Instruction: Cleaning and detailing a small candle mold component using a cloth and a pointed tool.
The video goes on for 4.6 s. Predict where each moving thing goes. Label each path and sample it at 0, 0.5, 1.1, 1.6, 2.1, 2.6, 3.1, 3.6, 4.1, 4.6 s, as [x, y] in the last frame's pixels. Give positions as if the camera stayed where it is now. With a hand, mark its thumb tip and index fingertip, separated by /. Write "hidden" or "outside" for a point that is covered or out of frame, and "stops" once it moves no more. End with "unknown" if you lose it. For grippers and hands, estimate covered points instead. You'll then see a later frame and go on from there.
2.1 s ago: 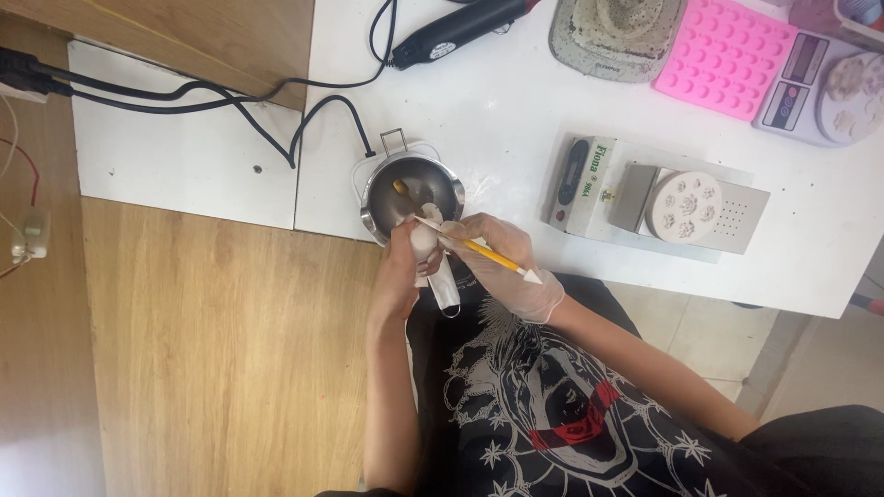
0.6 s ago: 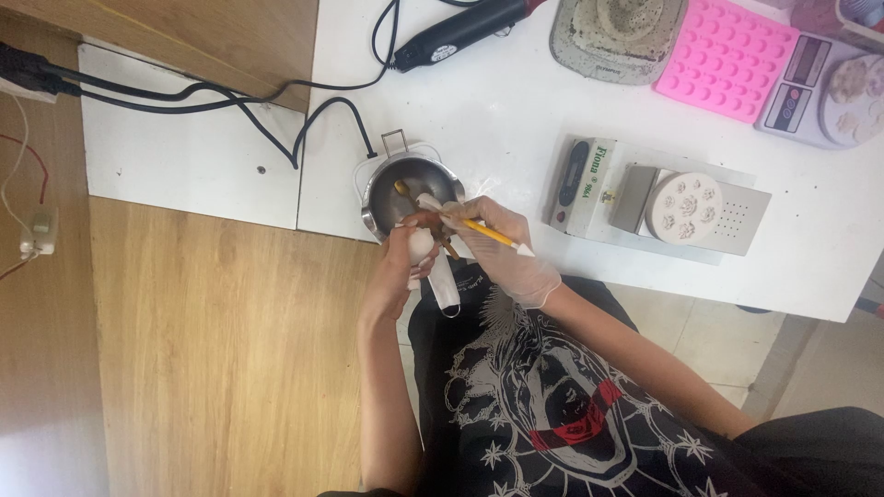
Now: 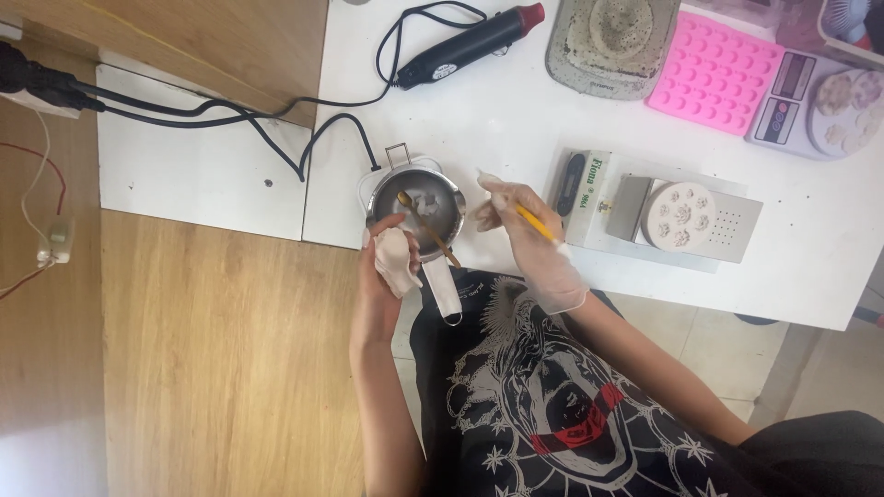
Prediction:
yellow sculpting tool with white tips: [529, 218] [487, 283] [485, 270] [450, 295] [537, 249] [564, 258] [538, 289] [532, 286] [516, 284] [508, 277]
white tissue: [398, 272] [424, 289] [417, 274] [410, 272] [406, 281] [408, 272] [406, 263] [414, 263] [404, 264] [400, 256]
small white wax candle piece: [394, 246] [423, 264] [448, 253] [433, 276] [508, 237] [497, 256] [442, 268] [439, 263] [429, 261] [423, 256]
left hand: [367, 237]/[403, 222] [395, 259]/[410, 221] [392, 256]/[416, 216] [422, 269]/[421, 232] [380, 257]/[408, 233] [411, 274]/[407, 247] [403, 266]/[412, 243] [411, 268]/[417, 244] [404, 269]/[409, 244] [403, 261]/[407, 239]
right hand: [496, 202]/[489, 195] [440, 295]/[441, 240] [443, 269]/[454, 231] [425, 288]/[433, 252] [501, 238]/[513, 230] [518, 242]/[500, 236] [485, 286]/[482, 281] [475, 280]/[475, 274] [462, 280]/[460, 270] [455, 272]/[450, 260]

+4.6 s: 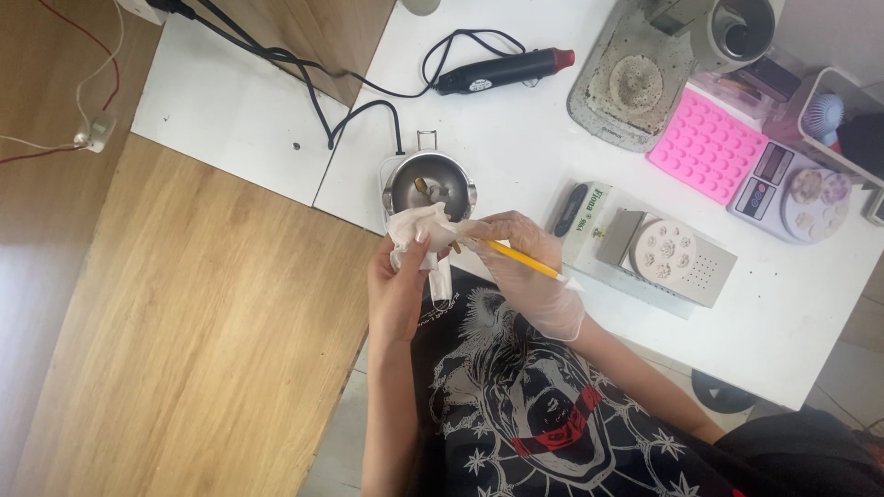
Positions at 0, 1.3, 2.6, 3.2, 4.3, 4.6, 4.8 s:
yellow sculpting tool with white tips: [517, 255] [521, 240] [512, 214] [506, 235] [544, 267] [542, 274] [540, 276]
white tissue: [417, 232] [416, 234] [408, 217] [445, 269] stops
small white wax candle piece: [438, 236] [438, 239] [463, 221] [454, 237] [441, 229] [446, 232] [447, 232]
left hand: [420, 235]/[426, 219] [425, 246]/[426, 227] [409, 224]/[418, 206] [437, 244]/[430, 226] [432, 242]/[429, 210] [440, 246]/[437, 215] [445, 248]/[438, 216]
right hand: [469, 244]/[468, 231] [474, 234]/[474, 223] [470, 228]/[472, 195] [456, 255]/[462, 208] [497, 252]/[506, 248] stops

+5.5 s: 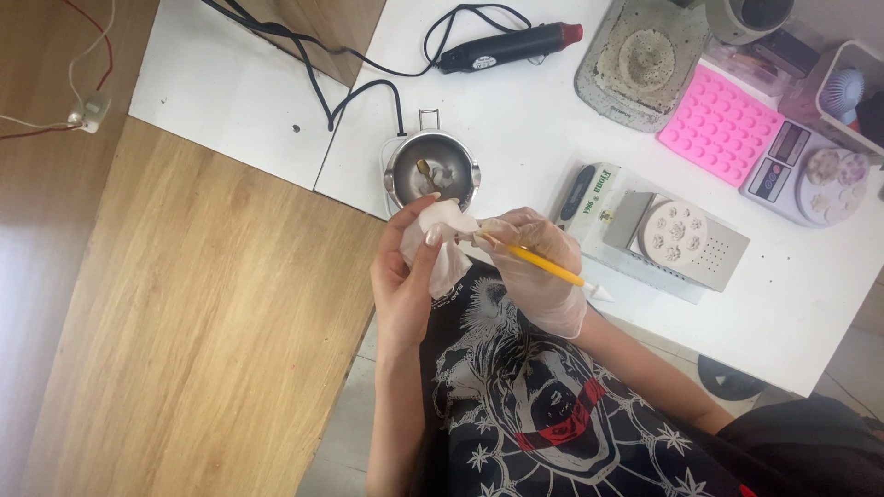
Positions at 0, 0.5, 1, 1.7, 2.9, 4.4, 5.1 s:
yellow sculpting tool with white tips: [536, 260] [531, 261] [547, 257] [540, 277] [543, 278] [520, 163] [516, 179]
white tissue: [439, 257] [433, 257] [436, 261] [435, 260] [426, 265] [405, 267] [419, 274]
small white wax candle piece: [439, 218] [436, 220] [438, 224] [448, 229] [442, 243] [406, 226] [412, 230]
left hand: [436, 231]/[430, 199] [432, 233]/[429, 201] [434, 237]/[432, 202] [454, 251]/[441, 210] [447, 263]/[433, 225] [391, 236]/[400, 206] [384, 230]/[410, 208]
right hand: [482, 239]/[491, 231] [477, 240]/[487, 230] [486, 239]/[495, 231] [482, 254]/[495, 251] [476, 258]/[478, 251] [477, 157]/[487, 168] [478, 171]/[462, 166]

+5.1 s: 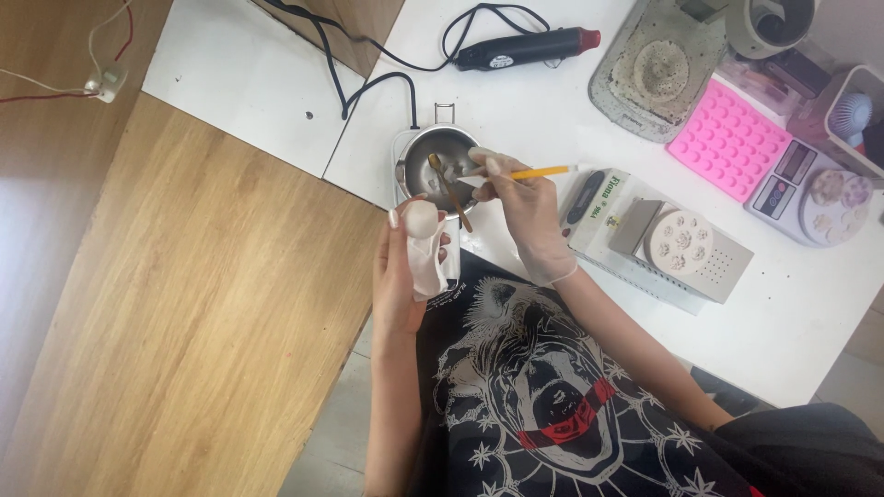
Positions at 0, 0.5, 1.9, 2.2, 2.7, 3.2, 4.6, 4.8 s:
yellow sculpting tool with white tips: [528, 174] [559, 266] [561, 284] [561, 280] [573, 275] [551, 212] [546, 278] [544, 286]
white tissue: [425, 262] [456, 259] [465, 281] [467, 280] [468, 284] [459, 263] [445, 247] [443, 250]
small white wax candle piece: [421, 218] [459, 218] [469, 241] [470, 242] [476, 250] [466, 224] [460, 217] [459, 220]
left hand: [394, 215]/[421, 196] [476, 239]/[449, 200] [487, 260]/[470, 216] [490, 261]/[474, 216] [492, 266]/[478, 221] [479, 246]/[466, 204] [477, 230]/[454, 193] [477, 233]/[450, 197]
right hand: [491, 163]/[474, 159] [504, 248]/[506, 235] [506, 271]/[504, 255] [506, 268]/[504, 252] [512, 260]/[512, 247] [498, 205]/[497, 199] [499, 256]/[494, 238] [497, 262]/[492, 241]

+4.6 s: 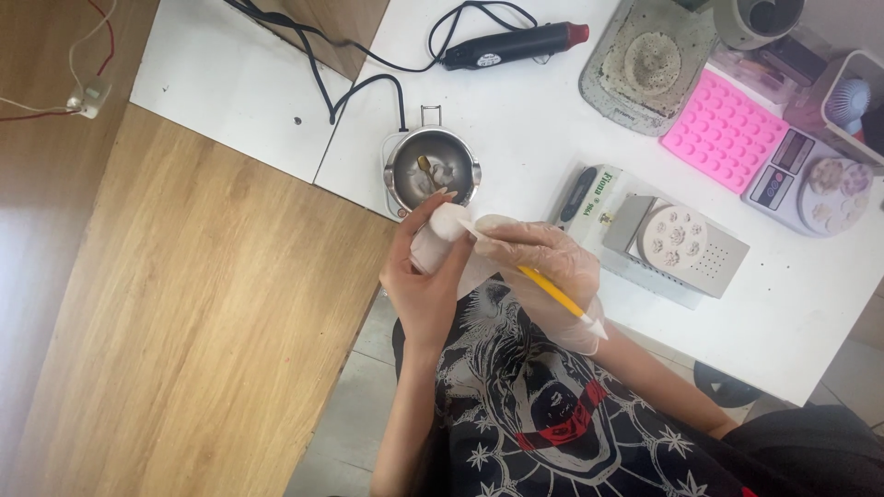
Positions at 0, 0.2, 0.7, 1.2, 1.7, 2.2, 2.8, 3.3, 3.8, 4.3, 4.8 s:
yellow sculpting tool with white tips: [539, 280] [537, 288] [544, 299] [543, 299] [541, 306] [534, 305] [565, 305] [565, 297] [564, 288] [568, 282] [575, 278]
white tissue: [435, 253] [433, 256] [436, 266] [441, 267] [443, 266] [439, 269] [445, 275] [445, 278] [444, 281] stops
small white wax candle piece: [449, 221] [448, 224] [451, 234] [459, 233] [462, 231] [457, 235] [464, 242] [463, 243] [458, 245] [458, 252] [464, 256]
left hand: [467, 233]/[442, 197] [467, 237]/[438, 202] [469, 247]/[446, 211] [476, 249]/[452, 211] [478, 248]/[454, 210] [477, 251]/[453, 211] [481, 257]/[458, 217] [480, 260]/[455, 217] [476, 262]/[455, 217] [477, 269]/[454, 223] [482, 276]/[466, 230]
right hand: [491, 259]/[484, 242] [489, 265]/[483, 244] [492, 282]/[486, 262] [494, 276]/[490, 265] [493, 286]/[487, 263] [491, 286]/[482, 259] [503, 277]/[501, 265] [503, 276]/[503, 260] [497, 281]/[500, 253] [499, 272]/[502, 254] [507, 270]/[510, 256]

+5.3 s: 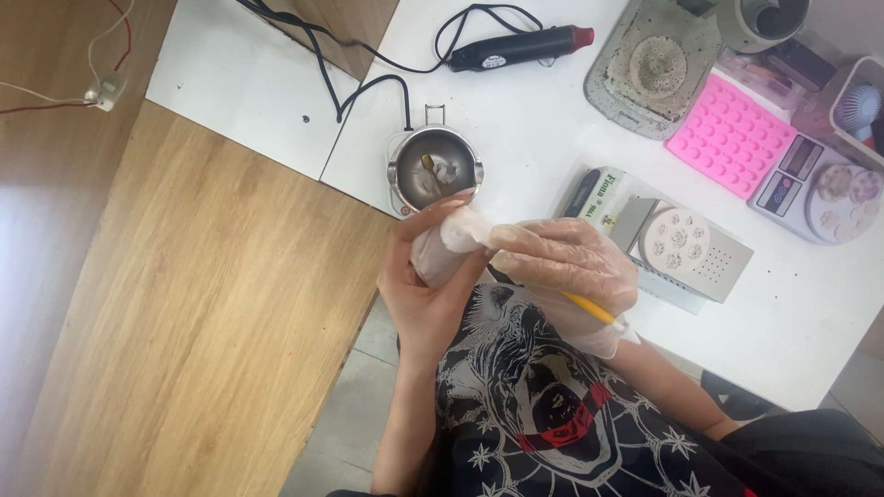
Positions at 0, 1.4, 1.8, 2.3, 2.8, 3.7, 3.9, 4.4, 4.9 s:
yellow sculpting tool with white tips: [566, 293] [573, 261] [521, 184] [510, 187] [513, 181] [542, 235] [542, 238] [528, 244] [537, 247]
white tissue: [435, 257] [446, 255] [435, 227] [436, 234] [433, 238] [445, 247] [447, 250] [442, 254] [443, 255]
small white wax candle piece: [463, 231] [472, 231] [442, 199] [442, 204] [429, 204] [467, 224] [470, 227] stops
left hand: [488, 244]/[446, 204] [492, 249]/[472, 209] [445, 203]/[434, 180] [432, 202]/[429, 187] [407, 191]/[442, 185] [479, 238]/[455, 203] [481, 244]/[461, 206] [467, 249]/[453, 206] [481, 246]/[458, 202]
right hand: [504, 272]/[504, 255] [509, 251]/[508, 236] [482, 177]/[478, 167] [470, 190]/[465, 179] [483, 183]/[473, 174] [475, 244]/[487, 196] [476, 250]/[487, 198] [469, 252]/[481, 220] [473, 259]/[483, 220]

